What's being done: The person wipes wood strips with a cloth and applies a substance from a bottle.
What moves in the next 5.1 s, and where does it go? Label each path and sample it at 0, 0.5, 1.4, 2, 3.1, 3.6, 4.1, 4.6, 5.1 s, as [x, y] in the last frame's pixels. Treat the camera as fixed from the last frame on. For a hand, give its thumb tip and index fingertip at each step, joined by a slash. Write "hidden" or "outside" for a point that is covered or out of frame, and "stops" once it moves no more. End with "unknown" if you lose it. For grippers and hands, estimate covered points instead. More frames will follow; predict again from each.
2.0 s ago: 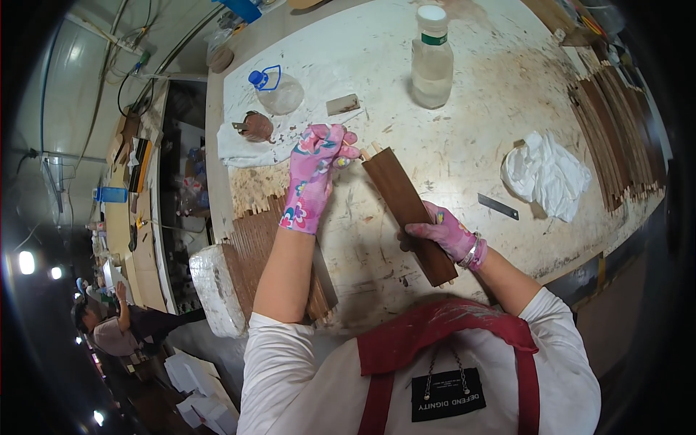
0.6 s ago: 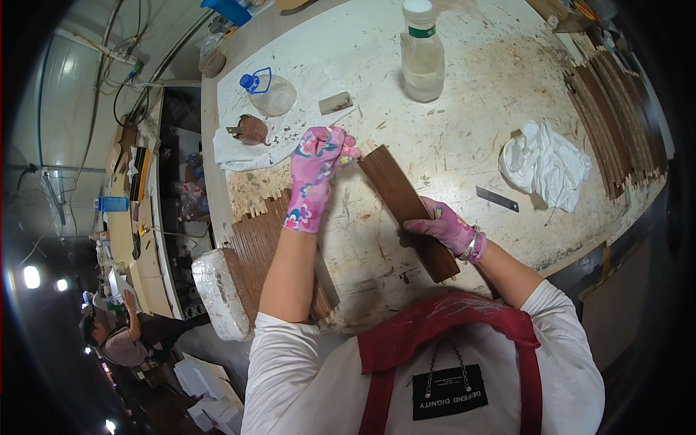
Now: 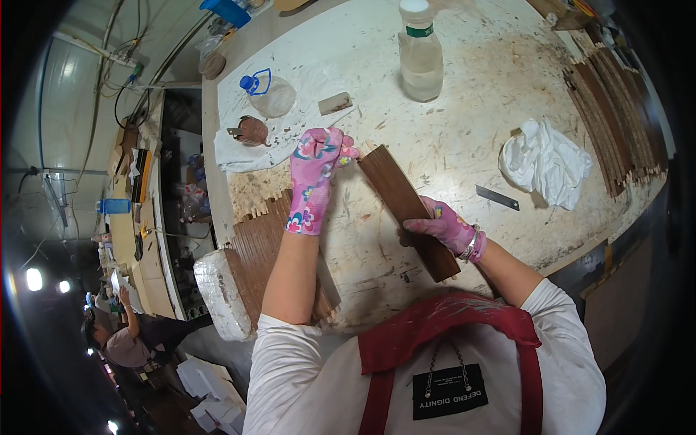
brown wood strip with dowels: [410, 212] [412, 211] [400, 212] [445, 220] [559, 144] [588, 126] [572, 131] [580, 133] [580, 133]
brown wood strip with dowels: [327, 278] [327, 278] [327, 278] [327, 278] [327, 278] [327, 278] [316, 250] [331, 235] [319, 253]
crumpled white cloth: [545, 163] [545, 163] [545, 163] [517, 102] [520, 143] [520, 143] [520, 143] [503, 124] [460, 227]
left hand: [338, 131]/[335, 138] [307, 124]/[307, 125] [393, 190]/[404, 183] [456, 193]/[455, 192] [416, 165]/[396, 129] [305, 264]/[271, 247] [309, 262]/[290, 241] [340, 258]/[315, 232] [335, 267]/[313, 254]
right hand: [406, 225]/[399, 212] [411, 222]/[401, 211] [435, 238]/[428, 215] [524, 132]/[529, 103] [605, 165]/[593, 171] [615, 162]/[604, 149] [569, 170]/[580, 148] [512, 158]/[520, 118] [491, 239]/[477, 211]

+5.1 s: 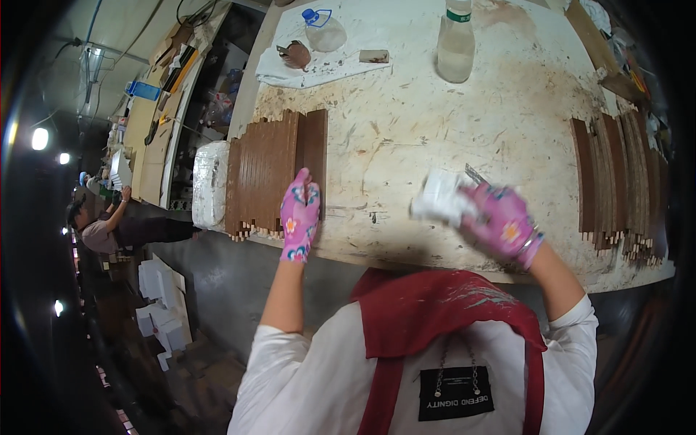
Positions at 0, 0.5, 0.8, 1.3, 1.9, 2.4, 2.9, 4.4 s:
brown wood strip with dowels: [313, 163] [323, 167] [361, 171] [373, 185] [368, 187] [376, 175] [360, 178] [367, 181]
crumpled white cloth: [444, 197] [434, 206] [437, 186] [397, 130] [404, 120] [434, 97] [472, 115] [433, 117]
left hand: [321, 189]/[307, 171] [335, 213]/[326, 188] [359, 221]/[341, 191] [366, 231]/[340, 201] [376, 235]/[342, 198] [372, 230]/[342, 197] [339, 224]/[358, 216] [336, 227]/[362, 230]
right hand: [467, 218]/[464, 189] [444, 236]/[449, 208] [453, 205]/[458, 180] [412, 142]/[414, 135] [418, 139]/[426, 125] [435, 110]/[443, 102] [461, 105]/[475, 94] [507, 113]/[508, 98]

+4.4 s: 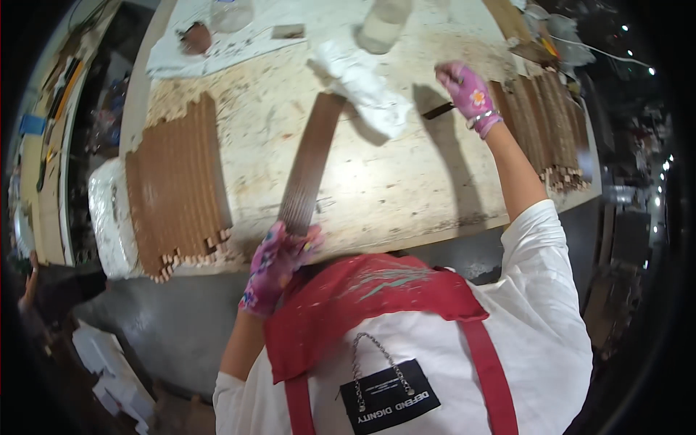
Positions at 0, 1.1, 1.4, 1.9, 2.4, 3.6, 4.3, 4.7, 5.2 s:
brown wood strip with dowels: [310, 163] [337, 162] [339, 161] [338, 161] [338, 161] [338, 163] [337, 162] [339, 161] [344, 155]
flat metal blade: [438, 111] [356, 223] [355, 225] [355, 223] [353, 220] [356, 225] [358, 229] [362, 228] [368, 221]
left hand: [275, 225]/[301, 222] [342, 171]/[348, 138] [344, 171]/[348, 139] [344, 172]/[348, 140] [342, 171]/[346, 142] [342, 172]/[347, 142] [341, 171]/[347, 140] [340, 169]/[348, 142] [364, 155]/[374, 136]
right hand: [438, 79]/[437, 65] [366, 223]/[352, 210] [361, 234]/[349, 210] [360, 225]/[344, 215] [363, 223]/[351, 217] [361, 226]/[344, 216] [369, 234]/[350, 216] [369, 228]/[354, 210] [377, 227]/[363, 205]

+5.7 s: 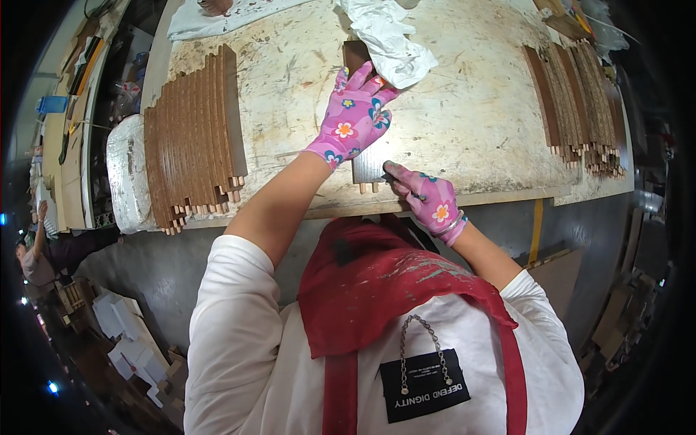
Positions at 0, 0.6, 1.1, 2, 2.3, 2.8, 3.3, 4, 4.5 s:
right hand: [404, 195]/[387, 167] [403, 189]/[387, 162] [409, 188]/[387, 170] [401, 178]/[386, 163] [402, 187]/[384, 175] [403, 183]/[383, 166] [396, 179]/[380, 164] stops

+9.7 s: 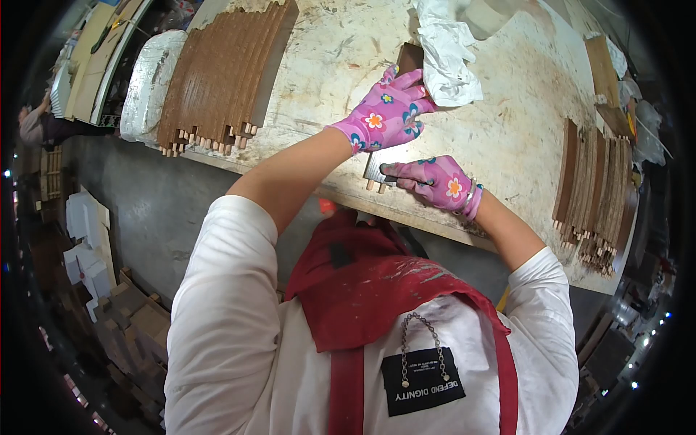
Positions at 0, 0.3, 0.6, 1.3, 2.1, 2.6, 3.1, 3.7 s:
flat metal blade: [395, 181] [395, 182] [397, 182] [396, 183] [399, 187] [404, 172] [408, 178] [411, 182]
right hand: [404, 186]/[386, 171] [405, 187]/[386, 173] [406, 187]/[388, 175] [406, 186]/[390, 169] [407, 193]/[390, 176] [410, 179]/[401, 161] [418, 185]/[410, 162] [419, 192]/[413, 169]

